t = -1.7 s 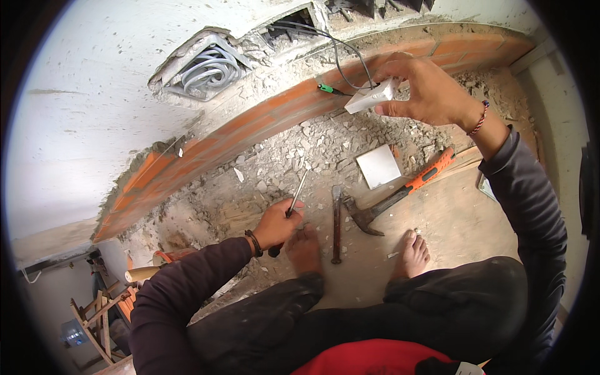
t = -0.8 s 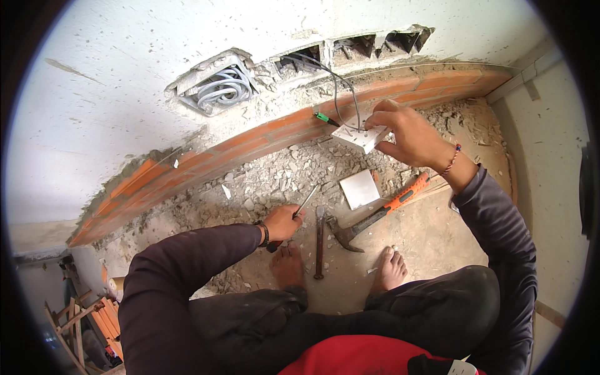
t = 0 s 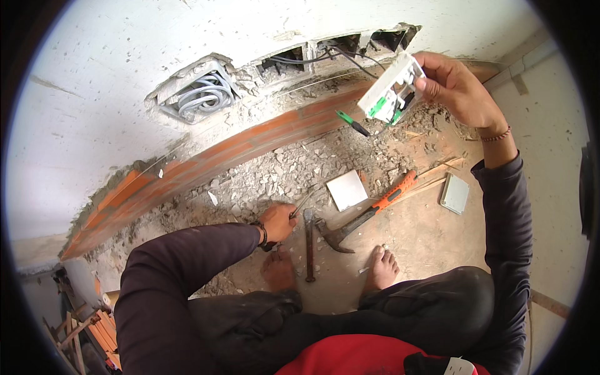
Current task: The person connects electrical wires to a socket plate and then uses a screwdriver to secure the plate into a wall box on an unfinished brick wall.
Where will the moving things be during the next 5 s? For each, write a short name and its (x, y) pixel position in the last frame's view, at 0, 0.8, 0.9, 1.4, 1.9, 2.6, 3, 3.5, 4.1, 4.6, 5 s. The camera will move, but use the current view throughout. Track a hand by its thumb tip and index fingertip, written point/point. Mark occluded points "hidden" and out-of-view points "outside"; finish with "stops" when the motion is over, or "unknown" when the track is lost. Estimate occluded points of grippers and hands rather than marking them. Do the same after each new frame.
white socket plate: (392, 89) (390, 26) (392, 27) (389, 32) (386, 29) (383, 38) (381, 35) (383, 41) (390, 57) (389, 69) (389, 80)
black cable with green connector: (349, 120) (390, 82) (377, 76) (377, 82) (377, 64) (387, 74) (385, 76) (374, 72) (362, 91) hidden hidden
left hand: (295, 220)/(292, 216) (295, 222)/(292, 213) (295, 222)/(292, 212) (362, 155)/(348, 130) (390, 75)/(387, 58) (380, 82)/(370, 69) (382, 99)/(372, 85) (388, 94)/(368, 86) (381, 86)/(375, 63) (378, 86)/(378, 61) (380, 101)/(383, 78)
right hand: (412, 82)/(399, 74) (416, 31)/(406, 25) (415, 31)/(406, 25) (412, 38)/(407, 31) (403, 34)/(400, 30) (396, 39)/(396, 35) (394, 40)/(394, 37) (394, 46)/(396, 42) (395, 48)/(398, 46) (385, 51)/(391, 50) (376, 56)/(383, 55)

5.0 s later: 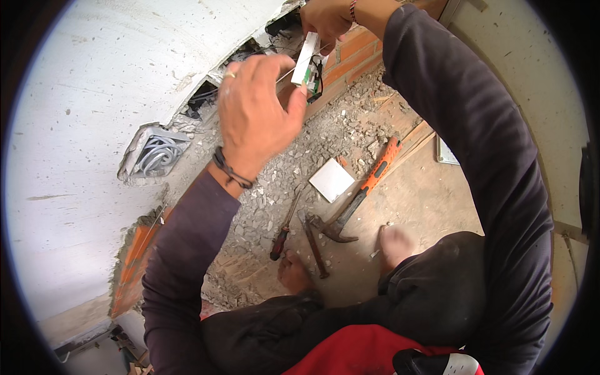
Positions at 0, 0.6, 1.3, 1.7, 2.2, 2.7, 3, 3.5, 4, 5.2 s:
white socket plate: (307, 62) (302, 68) (321, 91) (314, 95) (311, 101) (311, 99) (310, 97) (306, 102) (303, 113) (303, 135)
black cable with green connector: hidden hidden (307, 135) (304, 142) (301, 151) (295, 145) (300, 141) (295, 142) (292, 146) (271, 168)
left hand: (297, 91)/(287, 68) (305, 87)/(296, 82) (300, 102)/(301, 98) (289, 104)/(296, 99) (289, 106)/(292, 95) (293, 109)/(298, 94) (294, 107)/(303, 92) (292, 108)/(303, 95) (294, 107)/(305, 102) (271, 130)/(287, 127)
right hand: (290, 44)/(300, 38) (283, 52)/(294, 44) (331, 143)/(333, 123) (333, 141)/(333, 126) (332, 101)/(333, 89) (326, 100)/(315, 91) (324, 97)/(312, 85) (327, 99)/(305, 91) (327, 100)/(304, 94) (303, 49)/(303, 45)

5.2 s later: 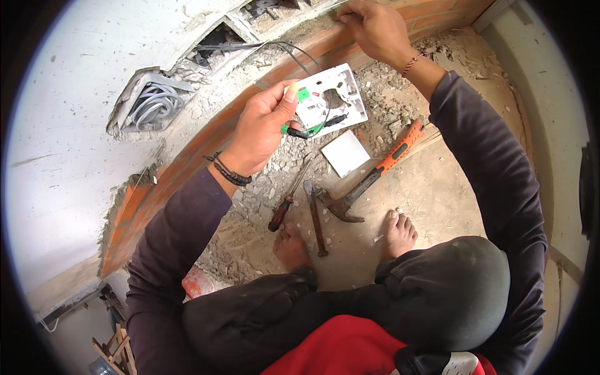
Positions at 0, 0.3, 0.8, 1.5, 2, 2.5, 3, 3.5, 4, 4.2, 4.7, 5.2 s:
white socket plate: (329, 99) (331, 100) (329, 84) (330, 93) (328, 90) (330, 87) (331, 88) (325, 101) (334, 97) (332, 97) (334, 92) (323, 86)
black cable with green connector: (287, 130) (285, 131) (295, 124) (307, 97) (302, 127) (303, 127) (303, 139) (339, 84) (398, 49) (391, 54) (379, 55) (402, 88)
left hand: (294, 87)/(311, 87) (291, 87)/(311, 86) (294, 77)/(314, 73) (296, 78)/(316, 77) (290, 75)/(312, 70) (282, 76)/(308, 67) (280, 77)/(309, 66) (289, 77)/(312, 78) (294, 70)/(313, 72) (294, 71)/(313, 75) (293, 63)/(312, 74) (278, 51)/(305, 75)
right hand: (341, 8)/(342, 3) (358, 21)/(359, 14) (329, 140)/(320, 124) (340, 111)/(336, 93) (337, 132)/(333, 116) (343, 135)/(335, 124) (348, 144)/(330, 136) (348, 115)/(345, 83) (402, 74)/(385, 63) (395, 80)/(380, 65) (377, 87)/(371, 66) (390, 123)/(386, 99)

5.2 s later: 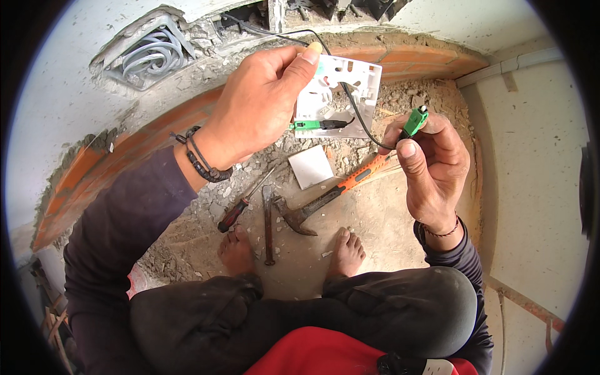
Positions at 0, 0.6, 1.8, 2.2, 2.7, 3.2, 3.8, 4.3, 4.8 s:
white socket plate: (337, 97) (338, 93) (339, 104) (338, 96) (337, 88) (325, 80) (324, 87) (323, 89) (326, 92)
black cable with green connector: (416, 121) (405, 139) (381, 103) (416, 133) (432, 113) (412, 135) (414, 131) (389, 67) (378, 88)
left hand: (314, 50)/(320, 81) (309, 48)/(325, 64) (324, 53)/(321, 67) (302, 38)/(304, 78) (306, 44)/(306, 48) (335, 88)/(326, 58) (337, 103)/(326, 66) (331, 102)/(321, 69) (337, 105)/(329, 73)
right hand: (398, 146)/(399, 125) (386, 158)/(390, 137) (374, 123)/(375, 100) (380, 154)/(384, 127) (385, 146)/(395, 108) (380, 151)/(381, 124) (377, 145)/(377, 118) (383, 119)/(388, 86) (379, 102)/(369, 80)

